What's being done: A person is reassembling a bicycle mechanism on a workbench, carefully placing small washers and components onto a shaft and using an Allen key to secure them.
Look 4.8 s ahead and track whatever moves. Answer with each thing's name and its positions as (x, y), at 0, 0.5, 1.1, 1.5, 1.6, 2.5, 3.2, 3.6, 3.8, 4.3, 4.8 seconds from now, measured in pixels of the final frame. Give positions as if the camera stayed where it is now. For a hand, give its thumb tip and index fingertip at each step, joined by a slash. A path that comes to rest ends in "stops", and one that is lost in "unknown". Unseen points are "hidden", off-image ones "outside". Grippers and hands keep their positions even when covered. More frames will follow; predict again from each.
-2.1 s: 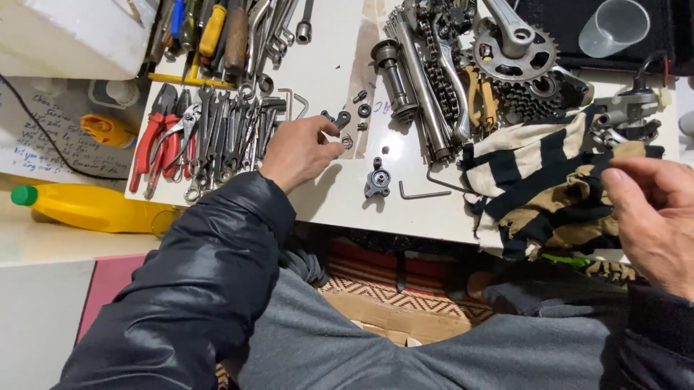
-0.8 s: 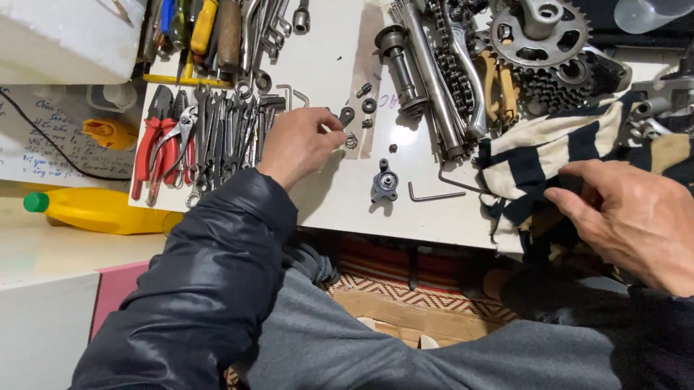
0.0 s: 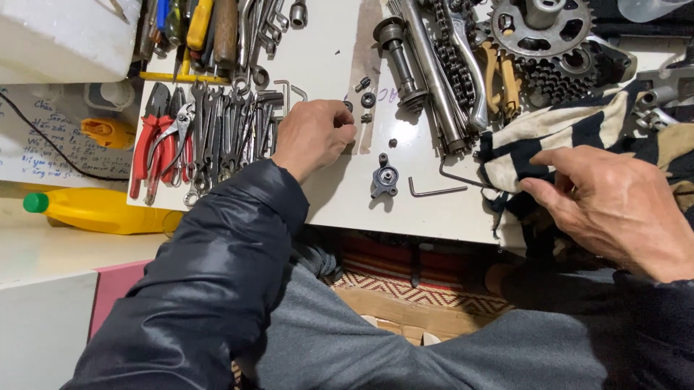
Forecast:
small metal coil spring: hidden hidden (415, 137) (404, 145) (402, 149) hidden hidden hidden hidden hidden hidden
left hand: (349, 126)/(349, 129) (393, 135)/(402, 133) (410, 142)/(412, 137) (405, 153)/(407, 135) (405, 157)/(404, 144) (390, 174)/(386, 169) (389, 176)/(387, 166) (377, 175)/(387, 167) (381, 175)/(389, 166) (381, 175)/(383, 173) (380, 176)/(385, 173)
right hand: (525, 187)/(536, 162) (464, 173)/(465, 148) (414, 149)/(408, 138) (412, 148)/(406, 142) (411, 150)/(405, 145) (450, 126)/(440, 131) (449, 129)/(440, 142) (450, 129)/(443, 142) (451, 133)/(441, 144) stops

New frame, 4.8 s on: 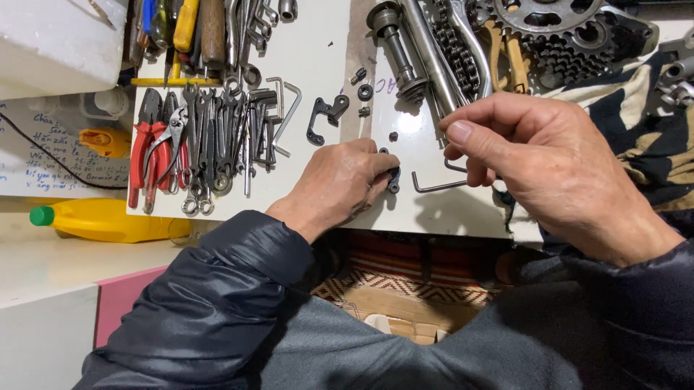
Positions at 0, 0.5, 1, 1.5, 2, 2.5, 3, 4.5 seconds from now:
left hand: (381, 174)/(386, 171) (374, 174)/(396, 165) (374, 171)/(385, 160) (379, 163)/(382, 170) (375, 161)/(376, 176) (375, 160)/(376, 175) (375, 164)/(377, 175) (375, 178)/(384, 163)
right hand: (451, 129)/(439, 140) (449, 129)/(441, 141) (414, 171)/(413, 163) (399, 172)/(400, 171) (397, 171)/(400, 171) (397, 170)/(401, 173) (396, 173)/(401, 174) (393, 171)/(394, 167)

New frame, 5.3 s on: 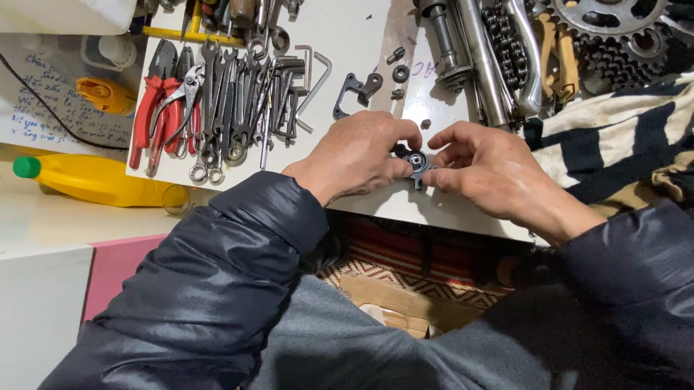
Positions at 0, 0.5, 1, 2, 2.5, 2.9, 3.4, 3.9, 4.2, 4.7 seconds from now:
black ring cap: (400, 74) (400, 74) (400, 74) (400, 74) (438, 86) (475, 98) (535, 117) (523, 131) (519, 132) (514, 134)
left hand: (406, 167)/(414, 148) (410, 163)/(420, 152) (380, 165)/(392, 141) (364, 90)/(365, 89) (388, 74)/(381, 76) (405, 65)/(399, 51) (541, 132)/(533, 109) (526, 135)/(522, 114) (520, 135)/(517, 109) (516, 138)/(510, 110)
right hand: (431, 180)/(430, 149) (443, 153)/(437, 132) (517, 99)/(511, 88) (553, 121)/(556, 115) (575, 128)/(575, 122) (578, 132)/(581, 124) (525, 149)/(544, 102) (517, 148)/(532, 118) (510, 145)/(523, 119) (498, 149)/(515, 119)

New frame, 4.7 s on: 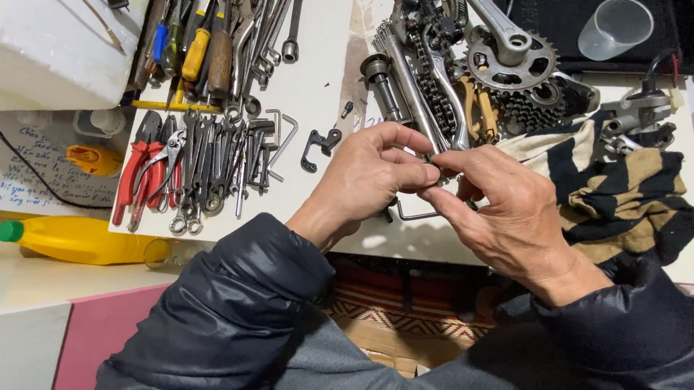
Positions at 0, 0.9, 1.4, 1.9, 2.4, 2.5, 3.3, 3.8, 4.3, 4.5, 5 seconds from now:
dark grey brake caliper body: (387, 212) (387, 212) (387, 212) (378, 202) (383, 202) (385, 201) (380, 204) (383, 202) stops
black ring cap: (438, 173) (430, 185) (417, 196) (392, 209) (394, 203) (393, 203) (384, 204) (381, 201) (389, 204) stops
left hand: (436, 176)/(431, 154) (424, 179)/(433, 167) (348, 185)/(388, 157) (355, 222)/(380, 181) (375, 218)/(382, 189) (379, 220)/(382, 189) (375, 220)/(384, 190) (373, 218)/(385, 189) (381, 226)/(376, 193) (382, 234)/(377, 198) (371, 194)/(381, 180)
right hand: (426, 186)/(434, 162) (422, 200)/(435, 172) (411, 205)/(420, 188) (388, 219)/(396, 200) (390, 214)/(391, 193) (388, 213)/(391, 191) (395, 216)/(379, 194) (397, 214)/(376, 182) (390, 219)/(397, 175) (402, 216)/(400, 176) (397, 217)/(406, 199)

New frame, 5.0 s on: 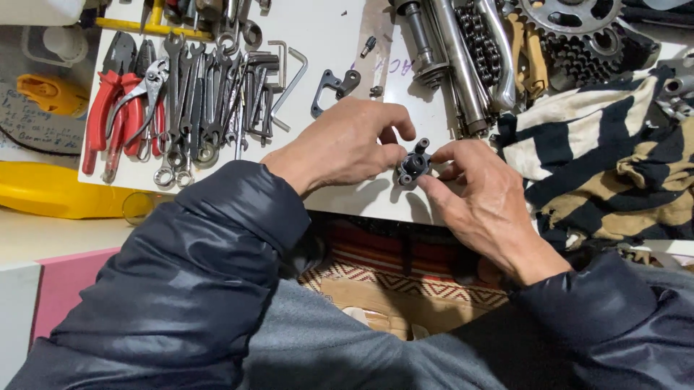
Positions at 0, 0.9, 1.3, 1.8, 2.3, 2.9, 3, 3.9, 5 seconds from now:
left hand: (398, 151)/(407, 135) (403, 163)/(416, 152) (400, 166)/(412, 153) (404, 165)/(413, 154) stops

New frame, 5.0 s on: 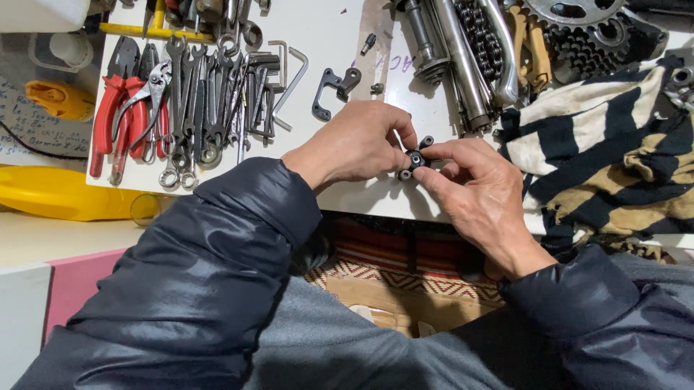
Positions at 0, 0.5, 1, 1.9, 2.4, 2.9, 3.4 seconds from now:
left hand: (405, 159)/(411, 151) (405, 149)/(409, 152) (406, 152)/(406, 157) (405, 157)/(404, 158) (406, 157)/(406, 154) (408, 154)/(408, 152) (415, 142)/(402, 148)
right hand: (424, 168)/(429, 150) (424, 169)/(427, 150) (423, 168)/(425, 148) (424, 169)/(426, 151) (423, 169)/(426, 151) (427, 174)/(431, 149) (440, 167)/(440, 154)

